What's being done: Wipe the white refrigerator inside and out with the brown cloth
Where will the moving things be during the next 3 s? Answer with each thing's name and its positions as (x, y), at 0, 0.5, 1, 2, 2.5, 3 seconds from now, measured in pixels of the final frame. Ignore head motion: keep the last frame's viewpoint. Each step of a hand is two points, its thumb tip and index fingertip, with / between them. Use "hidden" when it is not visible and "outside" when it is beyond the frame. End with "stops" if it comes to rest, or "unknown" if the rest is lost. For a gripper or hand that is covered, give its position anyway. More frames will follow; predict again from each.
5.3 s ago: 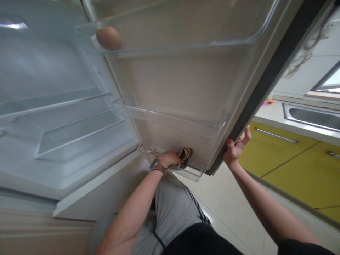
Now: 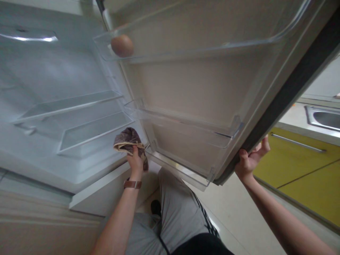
brown patterned cloth: (130, 145) (146, 136) (167, 131) (153, 128) (204, 141) (212, 161)
left hand: (135, 144)/(136, 144) (146, 135)/(149, 137) (174, 132)/(175, 133) (158, 128)/(159, 130) (202, 152)/(201, 157) (215, 164)/(212, 167)

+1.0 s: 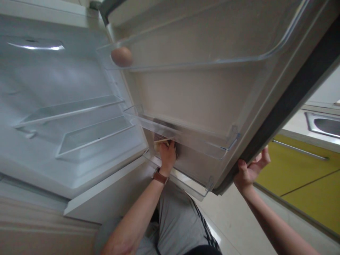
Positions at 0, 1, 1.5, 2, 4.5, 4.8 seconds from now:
brown patterned cloth: (166, 136) (152, 133) (203, 148) (211, 168) (178, 159) (201, 172)
left hand: (173, 138)/(174, 139) (157, 133)/(159, 135) (201, 159)/(200, 164) (214, 172)/(211, 174) (190, 167)/(186, 170) (207, 180)/(205, 182)

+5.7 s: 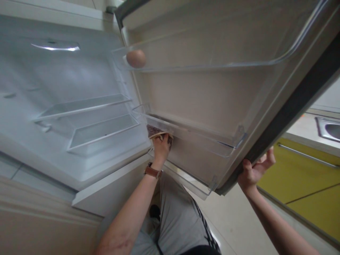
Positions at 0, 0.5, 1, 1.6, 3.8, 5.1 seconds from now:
brown patterned cloth: (160, 130) (213, 156) (223, 156) (205, 175) (187, 194) (231, 173)
white refrigerator door: (197, 95) (193, 96) (192, 96) (194, 99) (203, 91) (199, 87)
left hand: (167, 134)/(168, 134) (219, 167)/(224, 168) (233, 168)/(229, 165) (216, 187)/(214, 181) (170, 171)/(173, 173) (187, 163)/(184, 165)
right hand: (244, 161)/(268, 148) (244, 162)/(267, 149) (250, 162)/(266, 148) (248, 161)/(265, 147) (193, 172)/(187, 170) (222, 176)/(220, 176)

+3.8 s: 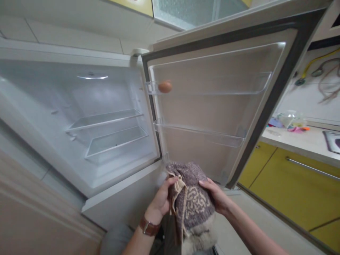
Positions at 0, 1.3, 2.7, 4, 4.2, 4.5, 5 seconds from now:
brown patterned cloth: (192, 202) (236, 185) (205, 175) (193, 172) (195, 173) (194, 176) (192, 171)
left hand: (177, 179)/(178, 181) (192, 174)/(189, 176) (192, 174)/(187, 176) (192, 165)/(197, 165) (191, 165)/(194, 163) (180, 165)/(180, 162) (196, 176)/(195, 168)
right hand: (197, 181)/(192, 179) (227, 188)/(226, 189) (205, 174)/(205, 176) (202, 198)/(201, 178) (196, 191)/(196, 184) (211, 173)/(210, 174) (193, 177)/(190, 163)

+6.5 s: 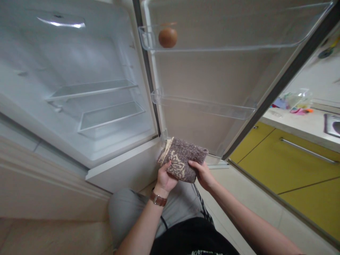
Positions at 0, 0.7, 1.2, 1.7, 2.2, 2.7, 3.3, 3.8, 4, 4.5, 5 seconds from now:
brown patterned cloth: (183, 159) (189, 166) (203, 150) (182, 148) (200, 146) (164, 134) (167, 126) (157, 135) (157, 142) (173, 142) (200, 147)
left hand: (172, 161)/(178, 154) (172, 152)/(177, 153) (178, 148)/(177, 145) (174, 148)/(172, 141) (176, 147)/(175, 143) (173, 159)/(177, 155) (185, 165)/(190, 153) (187, 164)/(192, 157) (187, 164)/(191, 158) (190, 167)/(192, 152) (181, 153)/(182, 146)
right hand: (189, 162)/(188, 156) (195, 165)/(191, 163) (214, 154)/(203, 147) (181, 150)/(178, 148) (203, 147)/(199, 146) (167, 137)/(165, 131) (171, 132)/(165, 123) (150, 147)/(150, 147) (156, 153)/(154, 153) (175, 143)/(172, 143) (209, 148)/(200, 144)

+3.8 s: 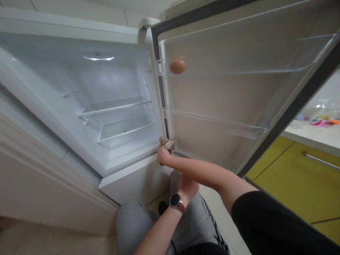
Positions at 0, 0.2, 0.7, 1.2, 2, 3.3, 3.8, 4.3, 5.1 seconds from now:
brown patterned cloth: (167, 146) (167, 153) (183, 154) (211, 160) hidden (243, 167) (210, 176) (196, 174) (247, 168)
white refrigerator door: (217, 96) (219, 96) (221, 96) (217, 96) (206, 97) (211, 94) stops
left hand: (197, 178)/(202, 170) (197, 178)/(202, 171) (200, 182)/(203, 165) (191, 165)/(192, 159) (184, 162)/(184, 162) (193, 157)/(191, 160) stops
right hand: (160, 158)/(160, 158) (166, 164)/(164, 164) (185, 155)/(182, 155) (220, 162)/(210, 157) unknown

